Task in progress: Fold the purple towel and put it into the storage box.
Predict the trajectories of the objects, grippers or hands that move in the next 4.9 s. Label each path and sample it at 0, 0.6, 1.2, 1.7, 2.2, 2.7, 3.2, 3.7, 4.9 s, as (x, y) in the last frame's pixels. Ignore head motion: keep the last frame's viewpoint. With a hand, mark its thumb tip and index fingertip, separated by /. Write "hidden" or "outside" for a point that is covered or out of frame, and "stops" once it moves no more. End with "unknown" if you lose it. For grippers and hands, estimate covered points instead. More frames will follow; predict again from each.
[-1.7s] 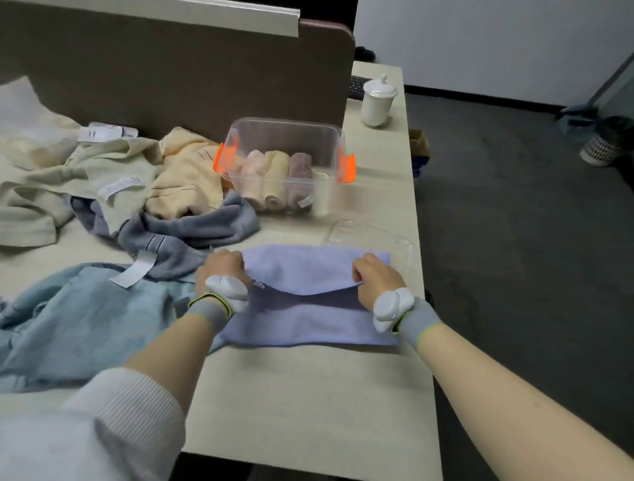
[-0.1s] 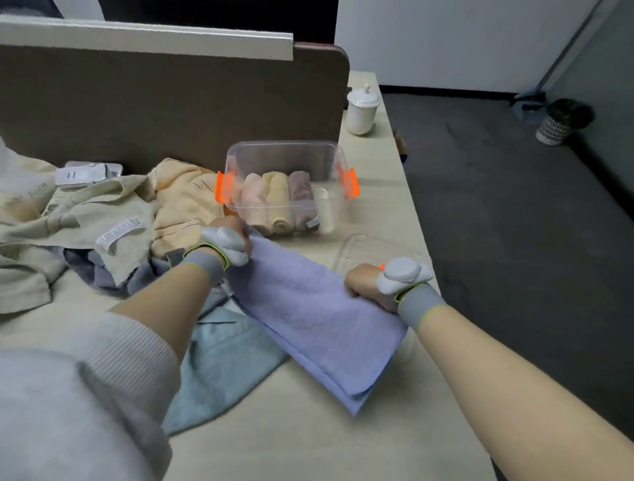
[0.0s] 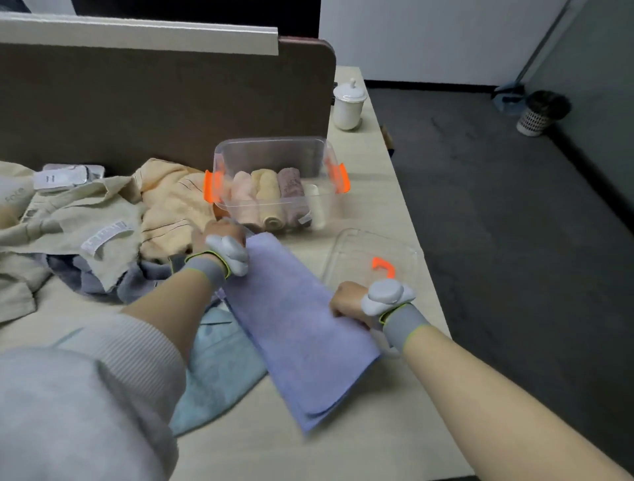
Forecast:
purple towel: (295, 322) (288, 333) (297, 345) (295, 338) (292, 334) (291, 333) (287, 323) (285, 321) (271, 315)
left hand: (237, 253)/(238, 238) (282, 353)/(277, 348) (278, 416)/(281, 405) (303, 420)/(304, 407) (291, 400)/(298, 398) (305, 403)/(302, 389) (291, 379)/(300, 373) (308, 387)/(300, 373) (259, 357)/(269, 341)
right hand: (334, 315)/(341, 314) (333, 348)/(333, 313) (343, 384)/(339, 363) (346, 395)/(337, 388) (343, 375)/(338, 373) (341, 381)/(334, 369) (336, 359)/(329, 359) (358, 412)/(352, 389) (310, 383)/(316, 365)

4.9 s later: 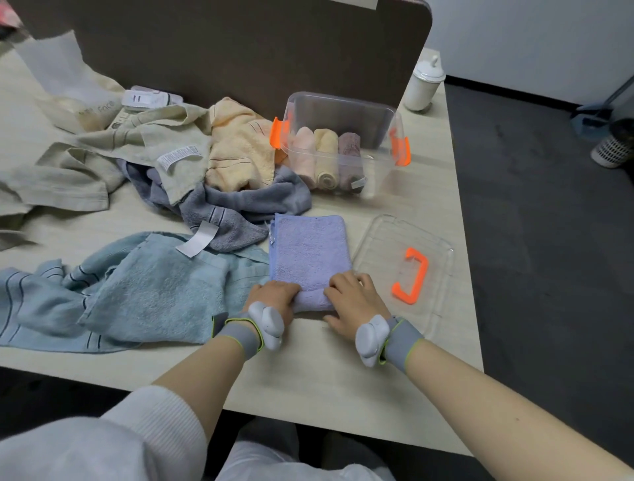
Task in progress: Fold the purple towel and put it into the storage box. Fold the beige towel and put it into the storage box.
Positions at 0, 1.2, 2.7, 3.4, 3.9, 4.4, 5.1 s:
purple towel: (309, 264) (317, 241) (323, 176) (372, 127) (367, 153) (366, 141) (370, 162)
left hand: (291, 298)/(301, 288) (305, 253)/(301, 246) (307, 165)/(301, 141) (300, 118)/(296, 114) (291, 123)/(295, 119) (288, 114)/(285, 108) (173, 202)/(170, 188)
right hand: (332, 333)/(341, 319) (329, 249)/(330, 265) (341, 185)/(338, 169) (375, 137)/(371, 126) (359, 162)/(367, 154) (353, 151)/(354, 154) (234, 191)/(225, 188)

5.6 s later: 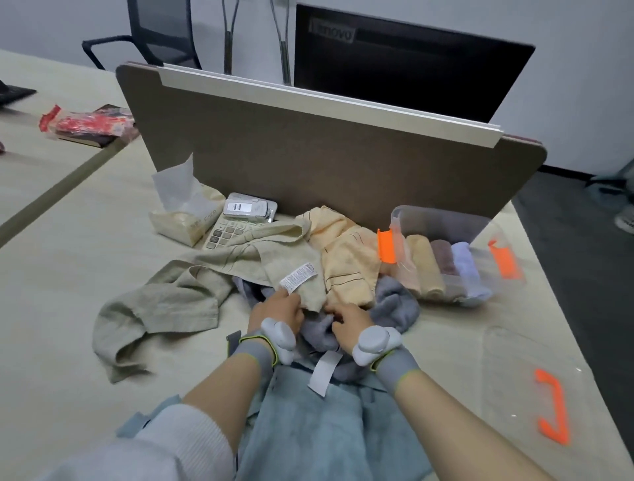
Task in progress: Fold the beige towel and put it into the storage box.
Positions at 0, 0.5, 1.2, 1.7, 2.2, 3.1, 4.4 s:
beige towel: (230, 273) (204, 280) (261, 269) (352, 238) (465, 146) outside outside
left hand: (296, 303)/(291, 300) (287, 287)/(293, 278) (357, 249)/(361, 244) (350, 181)/(354, 182) unknown
right hand: (337, 320)/(322, 316) (326, 285)/(319, 283) (411, 258)/(419, 269) (543, 139)/(530, 173) unknown

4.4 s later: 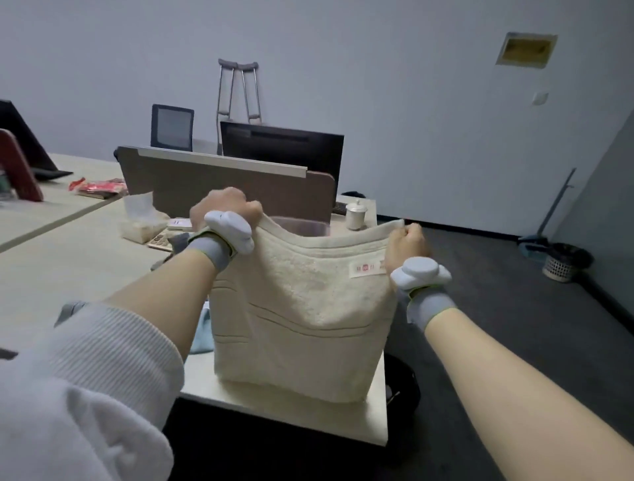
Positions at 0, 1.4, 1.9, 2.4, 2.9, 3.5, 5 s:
beige towel: (302, 312) (291, 340) (292, 345) (291, 323) (291, 231) (284, 349) (282, 318)
left hand: (249, 203)/(243, 214) (255, 292)/(258, 289) (256, 283)/(255, 284) (252, 257)/(248, 262) (225, 165)/(230, 173) (224, 345)/(214, 351) (239, 307)/(240, 304)
right hand: (406, 228)/(402, 234) (325, 295)/(321, 297) unknown

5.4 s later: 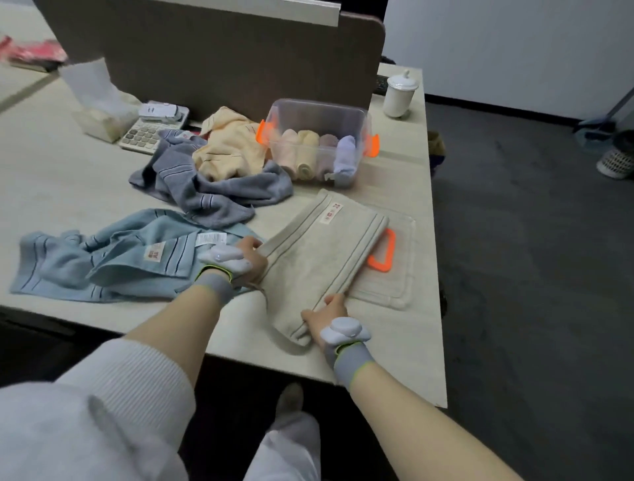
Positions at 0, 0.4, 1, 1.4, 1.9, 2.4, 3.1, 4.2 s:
beige towel: (317, 263) (322, 291) (323, 285) (325, 282) (323, 282) (327, 279) (324, 277) (323, 260)
left hand: (258, 261)/(259, 249) (264, 339)/(266, 322) (288, 352)/(295, 333) (301, 330)/(292, 332) (290, 364)/(299, 335) (300, 329)/(298, 328) (303, 330)/(309, 328) (307, 298)/(306, 302)
right hand: (305, 311)/(321, 303) (360, 325)/(357, 319) (343, 354)/(335, 345) (326, 358)/(335, 340) (353, 348)/(353, 360) (328, 362)/(335, 342) (336, 329)/(340, 336) (331, 330)/(330, 330)

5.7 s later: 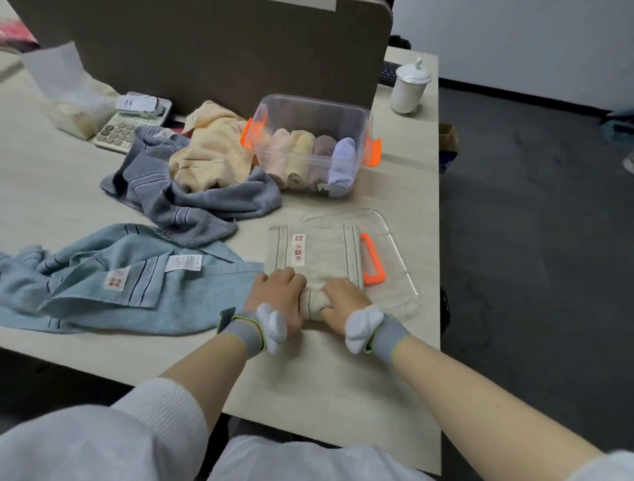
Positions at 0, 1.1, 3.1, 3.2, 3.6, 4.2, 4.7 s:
beige towel: (314, 273) (307, 257) (306, 160) (306, 129) (304, 133) (304, 166) (280, 148)
left hand: (300, 307)/(300, 286) (293, 267)/(296, 253) (277, 165)/(293, 132) (279, 132)/(291, 102) (278, 130)/(287, 110) (286, 150)/(293, 137) (249, 139)/(251, 131)
right hand: (325, 306)/(322, 296) (325, 271)/(319, 248) unknown

